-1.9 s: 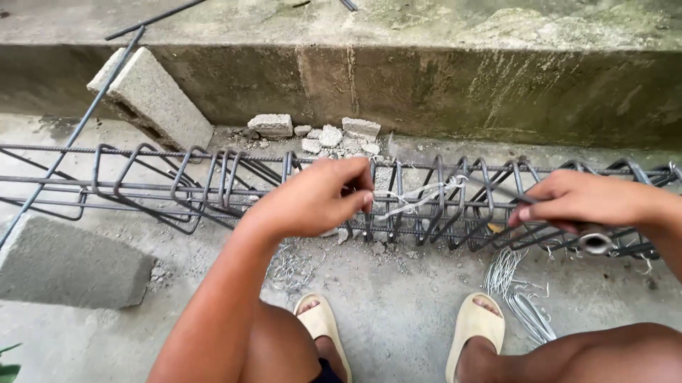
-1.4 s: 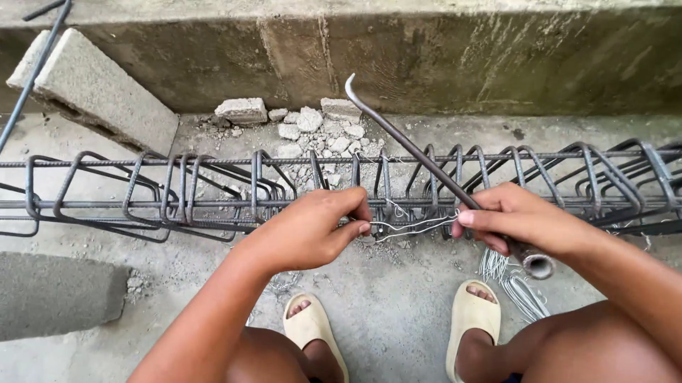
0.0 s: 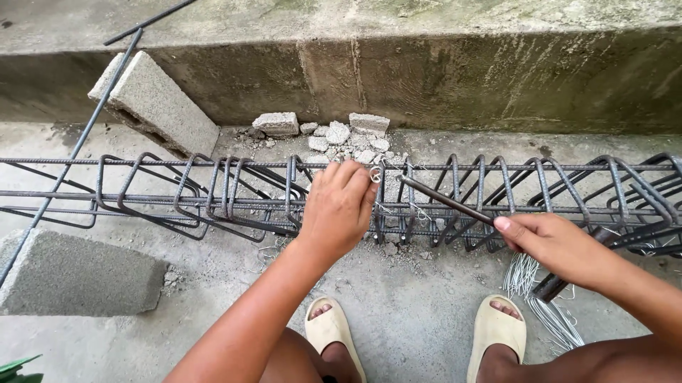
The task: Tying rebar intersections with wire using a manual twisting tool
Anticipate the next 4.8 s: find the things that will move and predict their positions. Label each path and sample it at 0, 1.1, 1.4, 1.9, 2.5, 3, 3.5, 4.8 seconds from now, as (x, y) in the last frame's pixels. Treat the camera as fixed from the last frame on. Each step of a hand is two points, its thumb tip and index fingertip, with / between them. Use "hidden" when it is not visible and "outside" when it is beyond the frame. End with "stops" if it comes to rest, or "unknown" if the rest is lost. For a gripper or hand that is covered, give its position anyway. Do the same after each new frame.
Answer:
metal hook twisting tool with T-handle: (485, 218) (470, 247) (483, 233) (538, 242) (509, 201) (468, 221) (482, 191) (467, 276)
doubled piece of silver tie wire: (376, 174) (395, 199) (395, 207) (435, 279) (442, 243) (452, 244) (455, 224) hidden
left hand: (375, 180)/(370, 180) (396, 209)/(388, 196) (394, 219)/(384, 239) (427, 289)/(407, 287) (431, 251)/(421, 262) (436, 259)/(438, 249) (424, 235)/(438, 202) (427, 276)/(424, 276)
right hand: (504, 221)/(520, 256) (489, 255)/(487, 283) (492, 242)/(509, 264) (542, 227)/(572, 214) (505, 230)/(494, 233) (464, 246)/(471, 259) (477, 222)/(473, 239) (476, 286)/(482, 293)

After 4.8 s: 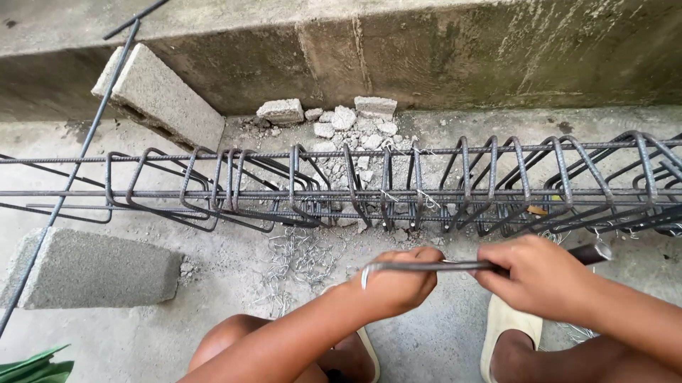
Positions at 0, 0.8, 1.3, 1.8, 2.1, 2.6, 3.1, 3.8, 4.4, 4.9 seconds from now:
metal hook twisting tool with T-handle: (474, 266) (462, 314) (475, 334) (491, 329) (489, 312) (488, 303) (492, 295) (505, 236) (512, 193) (517, 184)
doubled piece of silver tie wire: hidden (456, 272) (442, 291) (453, 287) (454, 275) (460, 265) (466, 259) (477, 212) (489, 174) (494, 167)
left hand: (431, 268)/(428, 268) (440, 263)/(450, 270) (414, 235)/(413, 221) (377, 219)/(404, 156) (388, 216)/(392, 173) (426, 207)/(436, 141) (455, 214)/(460, 162) (458, 214)/(456, 169) (456, 213)/(460, 164) (401, 184)/(401, 152)
right hand: (484, 276)/(490, 284) (460, 291)/(489, 302) (494, 322)/(495, 319) (504, 325)/(503, 319) (498, 307)/(503, 303) (502, 300)/(513, 296) (507, 298)/(517, 290) (524, 238)/(526, 240) (525, 203)/(525, 196) (523, 194)/(533, 194)

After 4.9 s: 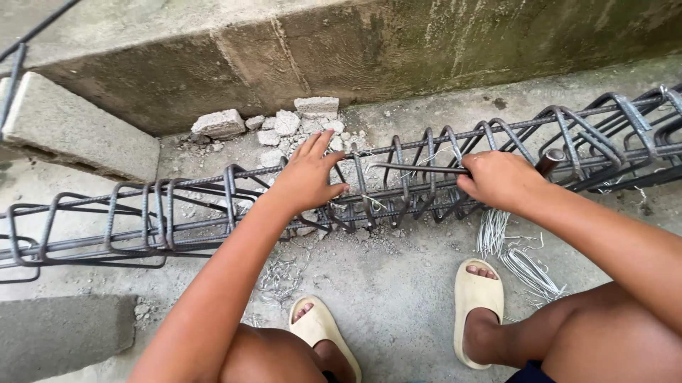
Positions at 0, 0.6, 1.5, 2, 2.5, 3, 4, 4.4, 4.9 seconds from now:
metal hook twisting tool with T-handle: (458, 170) (449, 177) (425, 190) (423, 187) (419, 194) (409, 201) (415, 192) (418, 183) (417, 186)
doubled piece of silver tie wire: (435, 156) (430, 165) (416, 183) (411, 202) (410, 209) (410, 201) (412, 186) (409, 195) (408, 194)
left hand: (346, 190)/(341, 155) (351, 252)/(340, 255) (398, 217)/(408, 227) (412, 218)/(417, 239) (409, 214)/(414, 236) (413, 214)/(414, 230) (406, 210)/(396, 213) (408, 209)/(395, 204) (402, 203)/(395, 202)
right hand: (465, 180)/(475, 178) (460, 184)/(472, 183) (439, 192)/(444, 191) (438, 188)/(442, 187) (432, 194)/(432, 185) (421, 206)/(423, 198) (429, 198)/(424, 181) (423, 197)/(418, 183) (427, 199)/(415, 186)

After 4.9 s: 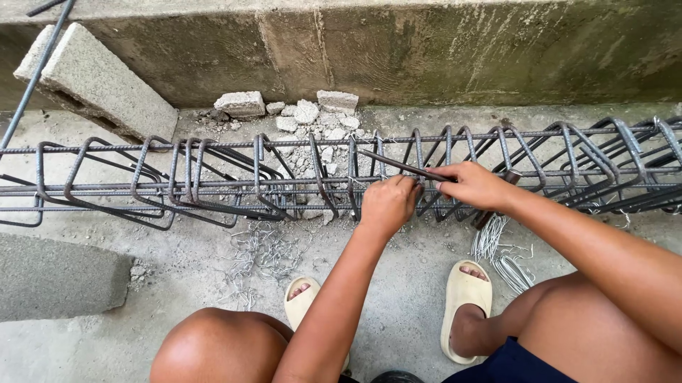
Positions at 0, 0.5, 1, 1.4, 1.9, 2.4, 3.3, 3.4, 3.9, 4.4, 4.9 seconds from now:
metal hook twisting tool with T-handle: (432, 176) (416, 216) (463, 142) (451, 148) (442, 150) (432, 154) (431, 165) (432, 167) (429, 177) (464, 159) (500, 174)
doubled piece of silver tie wire: (422, 182) (418, 184) (432, 173) (434, 171) (427, 171) (425, 174) (424, 172) (424, 173) (428, 169) (423, 168) (421, 170)
left hand: (416, 189)/(409, 188) (422, 168)/(420, 171) (418, 184)/(409, 184) (429, 199)/(409, 202) (422, 189)/(412, 192) (427, 190)/(417, 185) (416, 169)/(416, 168) (417, 166)/(416, 166) (429, 158)/(429, 160) (419, 163)/(423, 159) (421, 162)/(419, 159)
right hand: (440, 187)/(429, 176) (428, 235)/(411, 217) (461, 172)/(458, 166) (451, 170)/(454, 182) (438, 171)/(436, 166) (434, 171)/(437, 170) (432, 178)/(435, 179) (432, 181)/(435, 181) (429, 185)/(428, 183) (469, 156)/(468, 166) (501, 179)/(514, 170)

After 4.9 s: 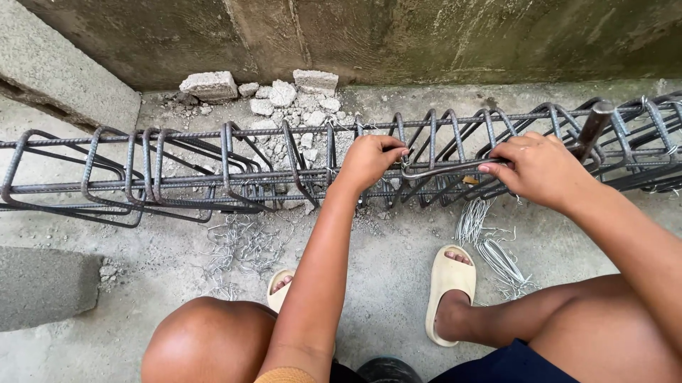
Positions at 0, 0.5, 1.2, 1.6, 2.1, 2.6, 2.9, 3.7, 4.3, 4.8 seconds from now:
metal hook twisting tool with T-handle: (485, 163) (492, 165) (494, 166) (490, 145) (490, 155) (490, 172) (490, 158) (492, 185) (490, 186) (498, 180)
left hand: (405, 152)/(402, 149) (407, 153)/(404, 151) (406, 153)/(405, 152) (408, 150)/(405, 150) (409, 153)/(408, 154) (409, 153)/(406, 154) (411, 154)/(407, 157) (411, 156)/(413, 156) (414, 160)/(417, 157) (416, 179)/(420, 150)
right hand: (486, 168)/(499, 159) (488, 169)/(505, 159) (488, 170)/(508, 165) (485, 150)/(498, 139) (483, 159)/(500, 147) (477, 176)/(491, 170) (486, 162)/(483, 152) (478, 187)/(472, 171) (477, 188)/(476, 179) (481, 179)/(481, 176)

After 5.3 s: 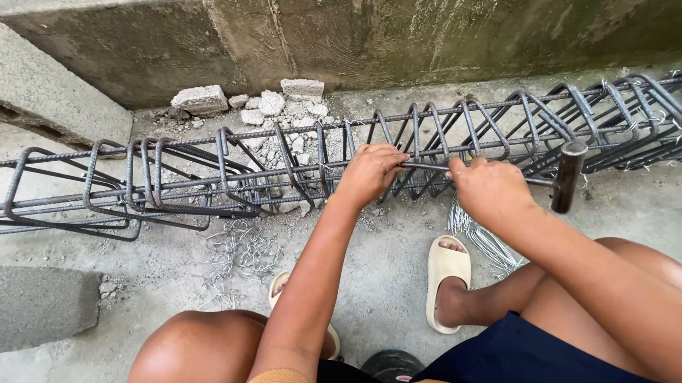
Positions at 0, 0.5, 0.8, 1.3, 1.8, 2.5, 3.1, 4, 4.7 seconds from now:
metal hook twisting tool with T-handle: (477, 173) (487, 198) (480, 193) (488, 182) (492, 178) (488, 177) (479, 163) (428, 201) (415, 211)
left hand: (402, 168)/(406, 158) (451, 187)/(448, 162) (451, 176)/(443, 175) (449, 175)/(438, 172) (381, 150)/(391, 144) (393, 138)/(392, 138) (395, 139)/(394, 141) (394, 141)/(391, 147) (392, 144)/(403, 146)
right hand: (464, 173)/(465, 168) (458, 184)/(461, 176) (455, 196)/(459, 181) (546, 231)/(496, 187) (576, 220)/(543, 167) (551, 226)/(527, 167) (523, 175)/(549, 161) (428, 244)/(471, 240) (435, 253)/(443, 264)

